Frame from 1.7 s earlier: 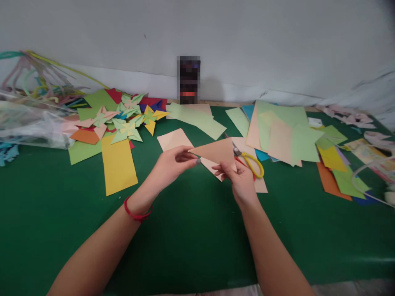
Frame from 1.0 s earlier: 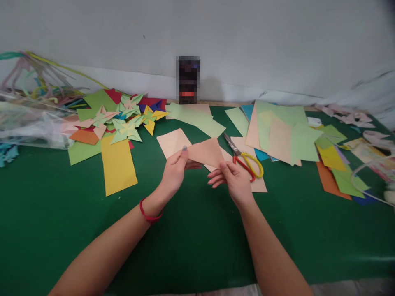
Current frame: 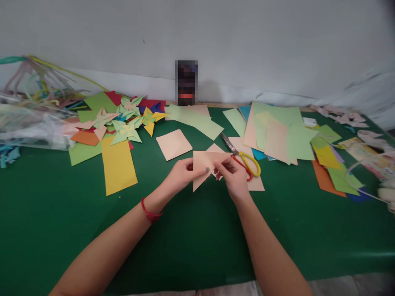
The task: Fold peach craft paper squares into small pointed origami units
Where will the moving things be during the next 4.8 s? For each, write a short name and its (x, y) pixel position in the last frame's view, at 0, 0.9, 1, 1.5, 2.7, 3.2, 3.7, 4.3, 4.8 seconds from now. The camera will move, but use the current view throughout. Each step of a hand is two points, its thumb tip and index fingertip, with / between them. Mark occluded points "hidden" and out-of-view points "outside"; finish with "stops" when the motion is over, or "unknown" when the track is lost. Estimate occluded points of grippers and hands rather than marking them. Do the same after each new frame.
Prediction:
folded peach paper triangle: (204, 163) (201, 162) (201, 161) (202, 162) (207, 163) (212, 170) (207, 155) (204, 155) (215, 151)
left hand: (209, 169)/(208, 168) (206, 169)/(205, 168) (206, 170)/(204, 167) (202, 159)/(205, 170) (197, 151)/(210, 168) (201, 167)/(207, 168) (196, 151)/(200, 153) (198, 153)/(202, 166) (205, 161)/(204, 162)
right hand: (215, 163)/(217, 168) (216, 163)/(215, 165) (218, 161)/(219, 165) (212, 166)/(214, 167) (223, 159)/(221, 160) (220, 161)/(216, 155) (220, 160)/(223, 160) (216, 162)/(216, 161) (223, 159)/(224, 156)

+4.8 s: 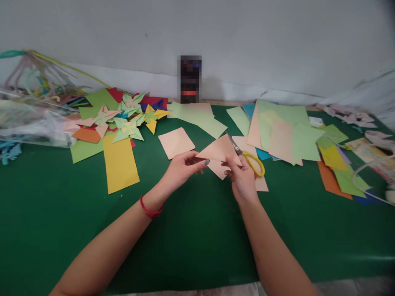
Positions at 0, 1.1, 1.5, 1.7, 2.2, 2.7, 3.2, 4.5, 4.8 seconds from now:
folded peach paper triangle: (220, 150) (217, 151) (215, 151) (214, 152) (213, 153) (211, 154) (209, 161) (194, 183) (194, 180)
left hand: (210, 160)/(208, 162) (191, 148)/(192, 153) (196, 149)/(196, 153) (194, 150)/(194, 157) (194, 150)/(194, 154) (196, 151)/(196, 157) (193, 161)/(197, 160) (189, 188)/(193, 185) (190, 187)/(189, 188)
right hand: (228, 158)/(228, 156) (225, 158)/(225, 159) (225, 159)/(225, 163) (223, 159)/(223, 163) (224, 160)/(222, 159) (220, 162)/(220, 159) (218, 165)/(216, 164) (202, 183)/(198, 184) (200, 184)/(200, 186)

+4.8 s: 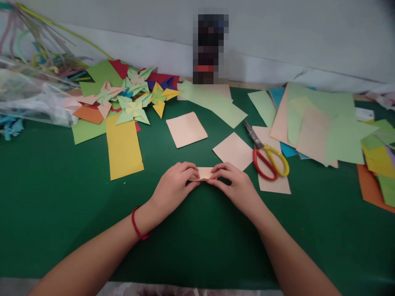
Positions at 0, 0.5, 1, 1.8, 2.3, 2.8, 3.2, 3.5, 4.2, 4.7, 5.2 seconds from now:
left hand: (199, 181)/(198, 182) (199, 174)/(198, 164) (199, 174)/(199, 166) (198, 174)/(200, 169) (200, 174)/(200, 167) (199, 175)/(201, 168) (191, 177)/(201, 168) (190, 178)/(200, 168) (204, 183)/(201, 168) (199, 176)/(201, 168) (193, 178)/(201, 170)
right hand: (211, 179)/(210, 181) (210, 173)/(212, 176) (210, 172)/(212, 177) (210, 172)/(212, 177) (208, 173)/(211, 176) (210, 177)/(209, 173) stops

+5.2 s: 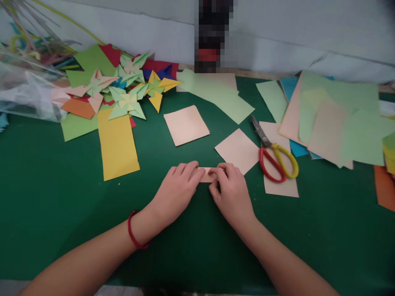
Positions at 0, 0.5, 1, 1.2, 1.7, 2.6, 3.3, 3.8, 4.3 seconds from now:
folded peach paper triangle: (206, 174) (206, 175) (205, 175) (205, 175) (208, 177) (210, 184) (212, 174) (207, 183) (209, 174)
left hand: (193, 180)/(202, 171) (198, 183)/(200, 174) (198, 185)/(200, 175) (198, 185)/(200, 175) (194, 179)/(200, 175) (202, 187)/(205, 190) (201, 185)/(204, 156) (201, 178)/(204, 179) (185, 162)/(188, 158)
right hand: (217, 179)/(211, 174) (218, 180)/(211, 175) (211, 180)/(210, 176) (214, 181)/(210, 176) (221, 173)/(218, 168) (219, 172)/(217, 171) (219, 174)/(219, 172) (217, 181)/(215, 179) (223, 171)/(223, 173)

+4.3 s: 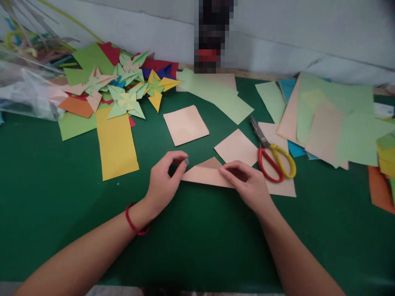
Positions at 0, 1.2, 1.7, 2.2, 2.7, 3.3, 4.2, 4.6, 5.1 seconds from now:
left hand: (185, 162)/(188, 158) (197, 179)/(197, 179) (197, 173)/(199, 167) (195, 171)/(198, 165) (197, 175)/(198, 168) (196, 174)/(193, 176) (197, 172)/(192, 171) stops
right hand: (222, 171)/(222, 172) (214, 182)/(211, 180) (216, 172)/(215, 174) (215, 171)/(220, 175) (216, 178)/(217, 175) (217, 175)/(219, 176) (218, 172)/(223, 177) stops

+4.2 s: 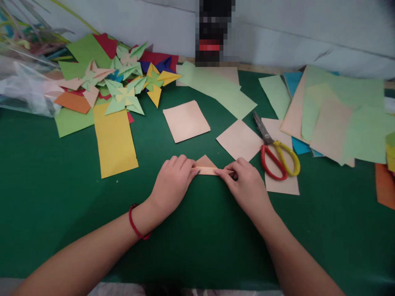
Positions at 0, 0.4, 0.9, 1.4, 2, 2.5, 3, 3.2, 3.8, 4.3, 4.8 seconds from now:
left hand: (198, 170)/(192, 169) (199, 169)/(192, 169) (197, 168)/(193, 169) (196, 167)/(193, 168) (195, 167)/(192, 169) (195, 170)/(201, 165) stops
right hand: (219, 169)/(224, 174) (220, 169)/(225, 174) (220, 169)/(226, 175) (220, 169)/(225, 175) (220, 169)/(225, 175) (219, 169)/(225, 175) (219, 169)/(226, 175) (219, 169)/(226, 174) (213, 173)/(221, 168) (214, 172)/(215, 171) (211, 174)/(215, 170)

